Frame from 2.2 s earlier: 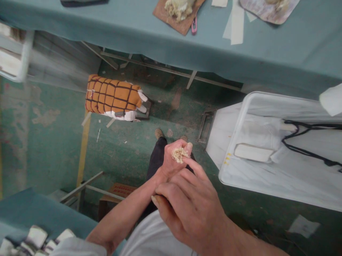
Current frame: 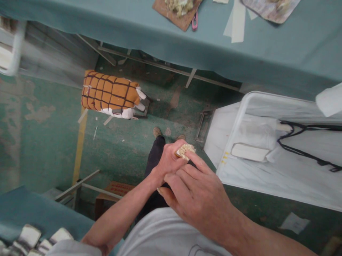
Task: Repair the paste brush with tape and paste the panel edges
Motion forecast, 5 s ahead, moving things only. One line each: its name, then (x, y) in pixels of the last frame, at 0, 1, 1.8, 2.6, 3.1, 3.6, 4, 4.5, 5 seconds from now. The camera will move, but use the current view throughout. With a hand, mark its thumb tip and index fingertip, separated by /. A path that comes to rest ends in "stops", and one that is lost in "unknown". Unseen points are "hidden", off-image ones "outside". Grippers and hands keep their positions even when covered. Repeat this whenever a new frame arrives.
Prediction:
yellow-handled paste brush: (184, 151) (186, 152) (185, 151) (182, 154) (179, 155) (179, 148) (186, 151) (194, 154) (213, 171)
right hand: (164, 182)/(167, 187) (166, 180)/(170, 185) (164, 178)/(171, 180) (163, 182)/(169, 190) (166, 189)/(166, 193) (189, 212)/(188, 215) (205, 152)/(204, 157) (203, 152)/(201, 152) (219, 163)/(212, 167)

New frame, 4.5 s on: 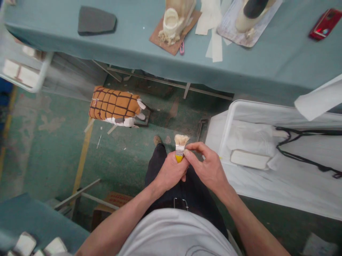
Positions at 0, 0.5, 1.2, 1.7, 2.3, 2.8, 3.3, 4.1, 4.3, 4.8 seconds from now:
yellow-handled paste brush: (180, 153) (190, 164) (196, 174) (194, 176) (191, 177) (186, 171) (181, 169) (167, 166) (164, 169) (165, 171)
left hand: (195, 154)/(185, 167) (216, 173)/(199, 178) (214, 189)/(205, 198) (210, 180)/(208, 185) (204, 180)/(201, 185) (193, 174)/(194, 179) (185, 171)/(190, 170) (174, 176)/(179, 171) (174, 178)/(177, 173) (173, 180)/(175, 182)
right hand: (186, 151)/(186, 151) (194, 157)/(192, 162) (201, 163)/(195, 167) (204, 167)/(201, 170) (202, 169)/(200, 173) (199, 164)/(196, 169) (193, 164)/(190, 166) (208, 156)/(207, 160) (188, 170)/(186, 177) (174, 163)/(174, 166)

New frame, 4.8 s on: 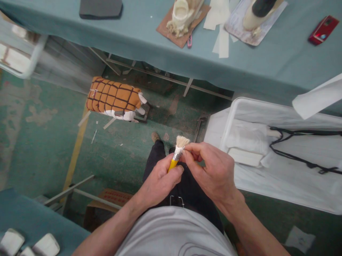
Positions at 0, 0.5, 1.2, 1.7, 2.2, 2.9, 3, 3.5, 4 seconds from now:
yellow-handled paste brush: (175, 159) (176, 158) (178, 147) (179, 147) (180, 146) (179, 148) (179, 148) (173, 147) (174, 146)
left hand: (182, 167)/(185, 170) (179, 164)/(181, 170) (177, 147)/(188, 155) (184, 149)/(183, 156) (186, 148)/(184, 154) (182, 150)/(183, 151) (182, 150)/(183, 151) (179, 146)/(179, 152) (179, 146)/(180, 150)
right hand: (186, 149)/(185, 153) (190, 149)/(188, 156) (203, 147)/(201, 157) (194, 145)/(190, 147) (193, 141)/(190, 145) (193, 141)/(190, 146) (193, 142)/(189, 147) (200, 138)/(199, 142) (195, 142)/(192, 152)

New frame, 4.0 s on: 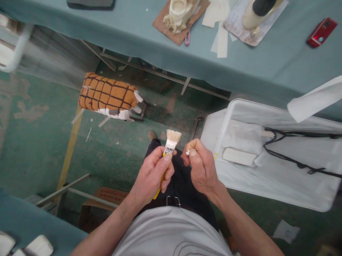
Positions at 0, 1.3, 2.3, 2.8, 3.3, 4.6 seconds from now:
yellow-handled paste brush: (168, 152) (164, 145) (167, 157) (175, 159) (180, 155) (186, 147)
left hand: (173, 153)/(174, 156) (179, 148)/(174, 158) (174, 159)/(168, 169) (180, 163)/(177, 166) (183, 160)/(184, 163) (186, 153)/(183, 165)
right hand: (190, 148)/(187, 159) (200, 153)/(190, 152) (191, 158)/(191, 174) (179, 157)/(181, 159) (186, 151)/(187, 157) (192, 144)/(193, 151)

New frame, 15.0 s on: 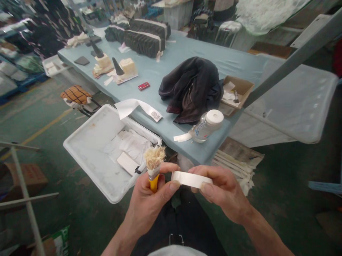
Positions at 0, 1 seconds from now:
roll of white tape: (192, 181) (191, 172)
left hand: (179, 180)/(177, 171) (179, 172)/(176, 181)

